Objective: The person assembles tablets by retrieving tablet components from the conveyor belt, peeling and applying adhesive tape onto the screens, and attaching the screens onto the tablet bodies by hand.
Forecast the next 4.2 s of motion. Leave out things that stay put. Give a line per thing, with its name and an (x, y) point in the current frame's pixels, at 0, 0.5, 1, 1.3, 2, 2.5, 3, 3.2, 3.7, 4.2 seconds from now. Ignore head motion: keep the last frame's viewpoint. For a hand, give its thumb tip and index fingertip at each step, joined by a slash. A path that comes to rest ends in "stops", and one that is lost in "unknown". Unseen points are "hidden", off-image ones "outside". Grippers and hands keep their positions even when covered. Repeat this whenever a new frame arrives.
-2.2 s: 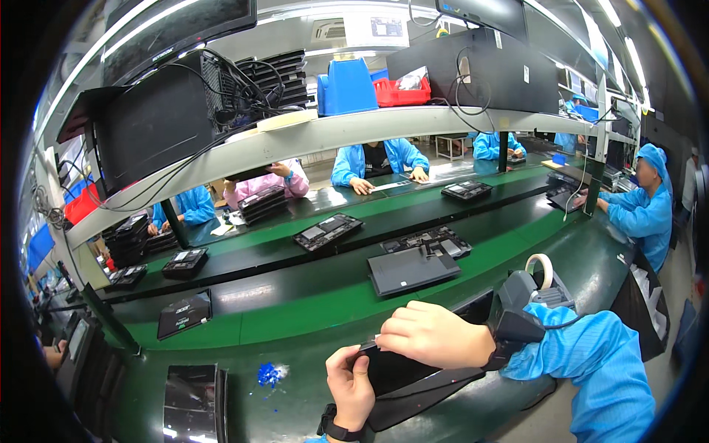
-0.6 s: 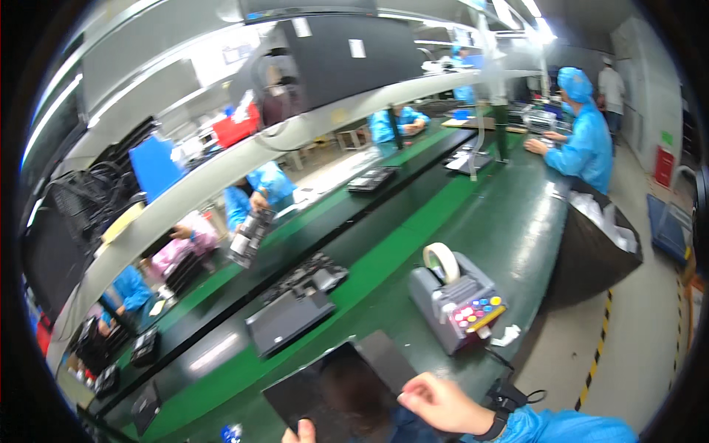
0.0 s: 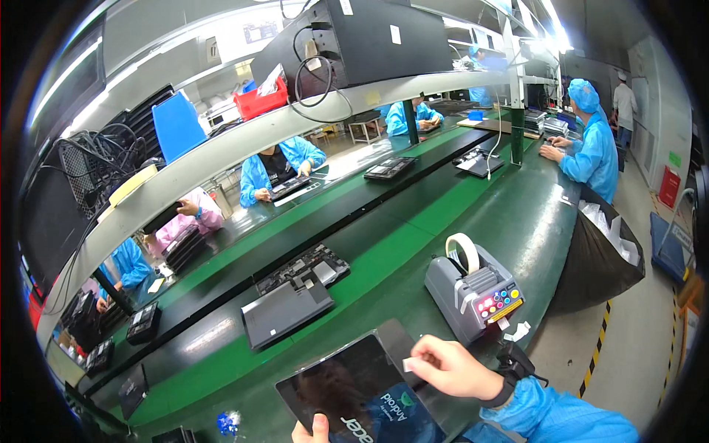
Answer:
black Acer tablet: (360, 401) (349, 409) (350, 408) (336, 384) (328, 274) (314, 290) stops
tablet screen panel: (286, 311) (286, 311) (286, 311) (286, 311) (286, 311) (286, 311) (191, 358) (185, 380) outside (349, 433)
tablet body with exposed circuitry: (308, 269) (308, 269) (308, 269) (308, 269) (308, 269) (238, 309) (230, 307) (246, 322) (360, 354) (364, 363)
left hand: (320, 414)/(325, 406) (323, 415)/(326, 407) (321, 416)/(326, 408) (289, 417)/(295, 402) (305, 426)/(311, 434) (236, 432)/(235, 425) (227, 434)/(228, 428) (217, 442)/(213, 436) outside outside
right hand: (412, 364)/(419, 361) (391, 363)/(396, 359) (386, 370)/(384, 370) (373, 333)/(367, 331) (373, 241)/(380, 234) (286, 294)/(305, 297) (284, 284)/(282, 291) (317, 301)/(308, 307) (428, 337)/(430, 339) (417, 404)/(419, 399)

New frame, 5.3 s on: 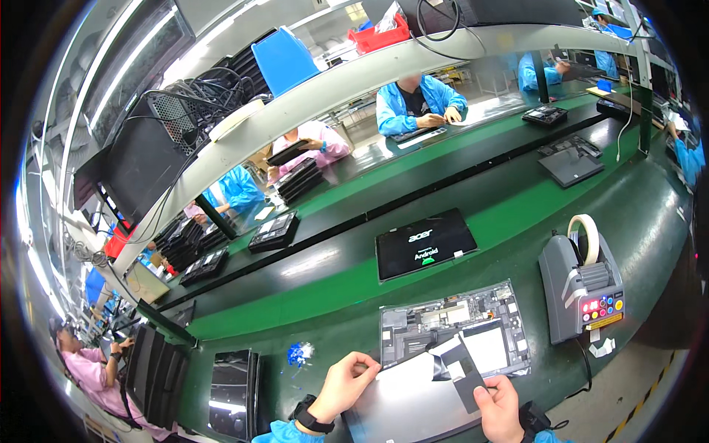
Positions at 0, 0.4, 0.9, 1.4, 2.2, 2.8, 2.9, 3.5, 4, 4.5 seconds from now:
tablet screen panel: (415, 401) (419, 399) (420, 399) (412, 399) (364, 382) (447, 344) (448, 344) (455, 334) (455, 327) (450, 313)
left hand: (377, 367)/(371, 367) (379, 370)/(375, 366) (381, 371)/(376, 367) (299, 345)/(293, 349) (342, 362)/(353, 350) (430, 325)/(408, 324) (437, 316)/(418, 313) (397, 339)/(381, 346) (381, 341)/(377, 346) (367, 320)/(346, 293)
right hand: (480, 390)/(480, 387) (481, 390)/(480, 387) (481, 390)/(480, 386) (483, 390)/(482, 386) (458, 392)/(442, 396) (543, 333)/(535, 326) (518, 338)/(525, 326) (505, 328)/(529, 314) (515, 304)/(523, 303) (521, 298)/(528, 298)

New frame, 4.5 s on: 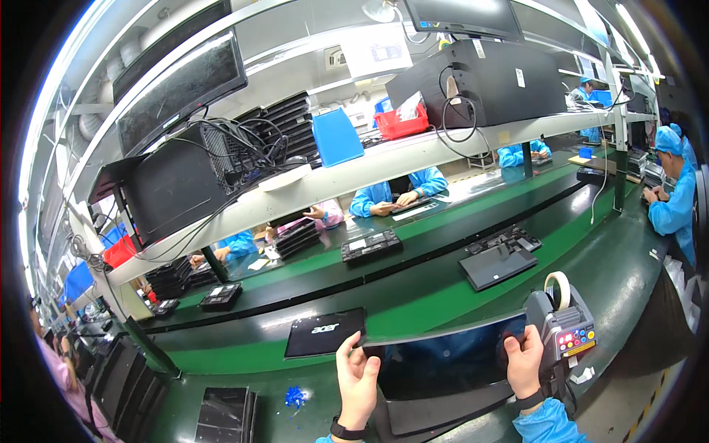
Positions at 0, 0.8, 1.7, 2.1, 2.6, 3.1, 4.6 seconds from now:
tablet screen panel: (443, 360) (443, 367) (441, 368) (426, 381) (425, 381) (427, 379) (461, 388)
left hand: (380, 359)/(360, 337) (381, 357)/(369, 348) (369, 360)/(364, 353) (381, 362)/(371, 355) (382, 361)/(373, 354) (383, 364)/(373, 357) (428, 374)/(437, 366)
right hand: (506, 337)/(512, 339) (507, 342)/(511, 345) (583, 361)/(578, 365) (435, 370)/(443, 359) (414, 362)/(409, 351) (401, 361)/(403, 353) (513, 367)/(507, 370)

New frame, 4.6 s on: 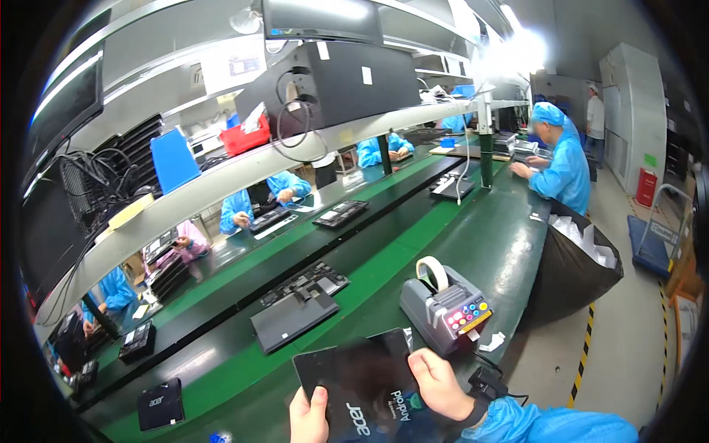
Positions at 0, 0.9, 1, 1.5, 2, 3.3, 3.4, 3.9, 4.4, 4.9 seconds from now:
tablet screen panel: (366, 393) (384, 386) (384, 387) (378, 390) (367, 394) (364, 394) (367, 394) (349, 388) (311, 398) (314, 296)
left hand: (323, 389)/(331, 379) (315, 392)/(325, 382) (316, 391)/(325, 378) (318, 392)/(326, 383) (321, 391)/(328, 381) (326, 391)/(330, 380) (326, 390)/(331, 378) (305, 387)/(306, 372) (297, 387)/(301, 378) outside
right hand: (411, 359)/(407, 363) (385, 417)/(370, 412) (382, 418)/(371, 418) (496, 331)/(492, 336) (494, 332)/(487, 338) (402, 343)/(407, 344) (395, 345)/(396, 354) (415, 336)/(412, 326) (390, 363)/(380, 355) (345, 279)/(344, 276)

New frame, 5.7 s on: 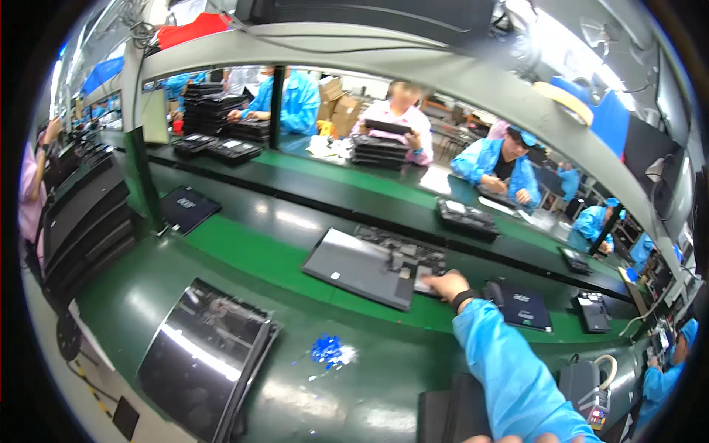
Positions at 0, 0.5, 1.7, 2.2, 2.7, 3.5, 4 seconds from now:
tablet screen panel: (360, 269) (349, 264) (417, 416) (412, 421) (398, 413) (401, 419) (409, 410)
tablet body with exposed circuitry: (408, 255) (411, 245) (524, 393) (501, 389) stops
right hand: (424, 278)/(438, 283) (423, 261)/(423, 269) (547, 422)/(553, 421) (515, 437)/(510, 429) (519, 441)/(514, 432) (506, 441)/(506, 431) (518, 440)/(515, 429)

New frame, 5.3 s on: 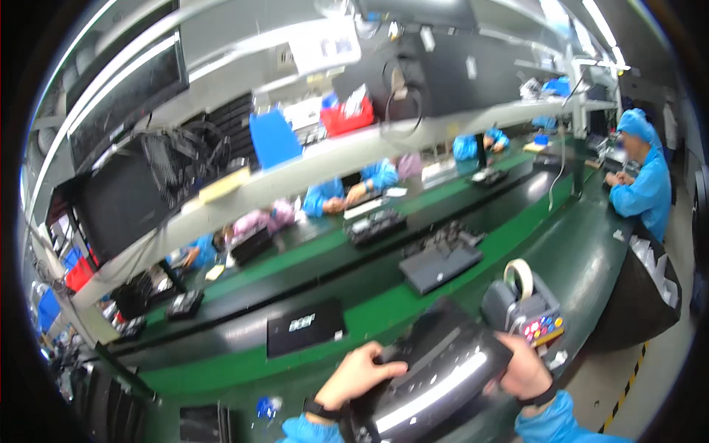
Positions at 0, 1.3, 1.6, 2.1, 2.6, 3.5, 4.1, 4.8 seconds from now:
tablet screen panel: (430, 374) (411, 383) (409, 385) (404, 364) (399, 359) (406, 364) (387, 386) (382, 382)
left hand: (404, 368)/(383, 361) (352, 389)/(350, 403) (352, 388)/(349, 401) (344, 384)/(332, 390) (332, 371)/(319, 361) (332, 367)/(320, 360) (337, 369)/(324, 361) (338, 368)/(326, 360)
right hand: (500, 333)/(476, 349) (461, 364)/(474, 352) (459, 359)/(474, 354) (467, 329)/(473, 337) (456, 335)/(465, 339) (554, 344)/(552, 345) (356, 370)/(357, 356) (354, 364)/(357, 355)

